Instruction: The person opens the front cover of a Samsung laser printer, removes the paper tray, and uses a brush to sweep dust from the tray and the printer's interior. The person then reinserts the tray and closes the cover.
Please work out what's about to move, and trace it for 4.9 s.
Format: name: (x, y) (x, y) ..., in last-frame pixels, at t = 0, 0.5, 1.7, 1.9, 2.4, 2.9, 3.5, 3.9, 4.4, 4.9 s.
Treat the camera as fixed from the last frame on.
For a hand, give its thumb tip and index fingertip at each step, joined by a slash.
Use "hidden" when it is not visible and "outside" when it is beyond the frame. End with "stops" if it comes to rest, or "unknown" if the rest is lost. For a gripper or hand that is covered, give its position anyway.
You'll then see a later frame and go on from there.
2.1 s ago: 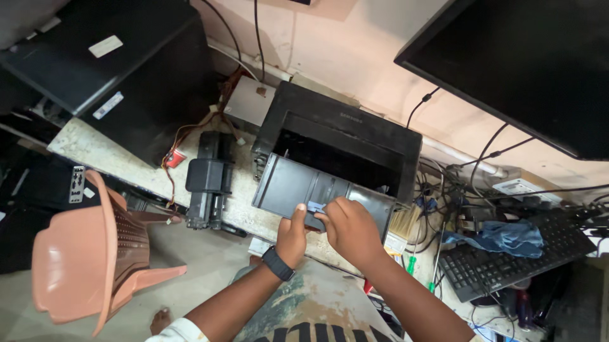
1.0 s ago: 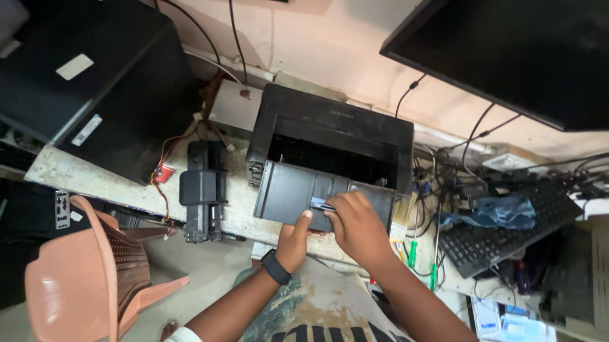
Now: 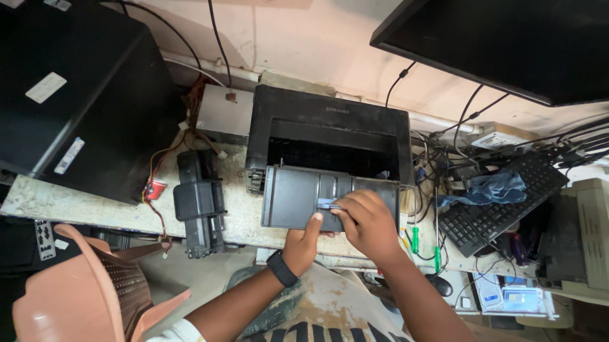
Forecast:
black hinged paper tray cover: (329, 200) (330, 201) (330, 204) (332, 205) (332, 204) (333, 208) (334, 203) (334, 155) (335, 149) (333, 153)
left hand: (318, 214)/(331, 220) (321, 218)/(333, 220) (322, 220)/(335, 223) (323, 219)/(335, 223) (323, 219)/(335, 225) (324, 223)/(335, 235) (325, 226)/(337, 232) (328, 206)/(335, 198) (328, 148)/(325, 119) (287, 98)/(269, 86)
right hand: (335, 210)/(337, 205) (330, 210)/(333, 204) (339, 219)/(342, 204) (339, 214)/(338, 206) (339, 206)/(339, 201) (343, 200)/(346, 192) (375, 235)/(391, 210) (403, 169)/(416, 152) (383, 148)/(388, 130) (395, 114)/(403, 118)

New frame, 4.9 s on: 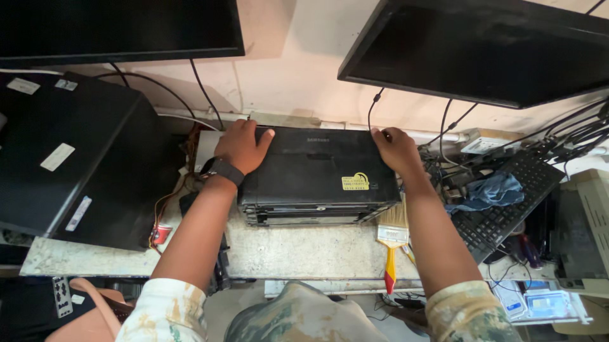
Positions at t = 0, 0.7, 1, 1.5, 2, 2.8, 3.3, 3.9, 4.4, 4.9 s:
black Samsung laser printer: (319, 174) (321, 174) (321, 174) (320, 173) (321, 173) (320, 170) (320, 177) (317, 177) (321, 212) (318, 224)
black hinged paper tray cover: (319, 178) (319, 178) (319, 178) (320, 178) (321, 182) (327, 195) (332, 283) stops
left hand: (271, 134)/(255, 125) (264, 136)/(242, 141) (257, 137)/(244, 145) (259, 138)/(247, 141) (260, 129)/(245, 135) (247, 214)/(225, 182) (220, 160)/(226, 152) (242, 144)/(252, 137) (245, 191)/(247, 175) (240, 263)/(246, 250)
right hand: (373, 134)/(383, 136) (384, 139)/(393, 136) (388, 141)/(391, 136) (382, 131)/(390, 148) (389, 128)/(395, 148) (425, 217)/(449, 191) (402, 161)/(392, 158) (392, 168)/(378, 169) (400, 204)/(388, 199) (396, 250)/(380, 249)

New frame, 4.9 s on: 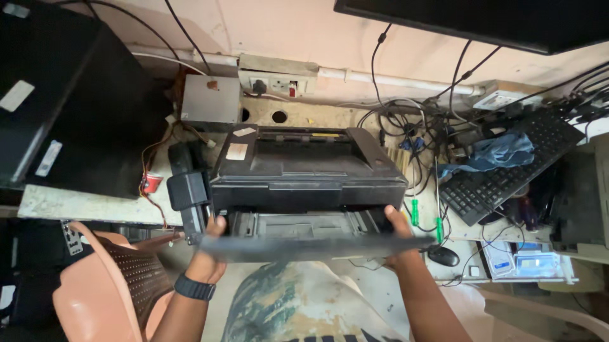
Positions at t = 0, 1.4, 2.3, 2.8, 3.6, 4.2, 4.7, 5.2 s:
black Samsung laser printer: (306, 181) (313, 158) (311, 158) (318, 163) (319, 156) stops
yellow-handled paint brush: (400, 160) (400, 160) (393, 187) (393, 245) (336, 212) (315, 217) (345, 204) (304, 210)
left hand: (219, 221)/(229, 206) (246, 197)/(246, 190) (250, 213)/(248, 204) (276, 206)/(269, 185) (273, 199)/(273, 174) stops
right hand: (390, 208)/(374, 206) (380, 184)/(377, 181) (385, 212)/(395, 215) (398, 286)/(407, 270) (343, 245)/(347, 238) (324, 238)/(328, 217) (336, 222)/(338, 210) (331, 223)/(334, 215)

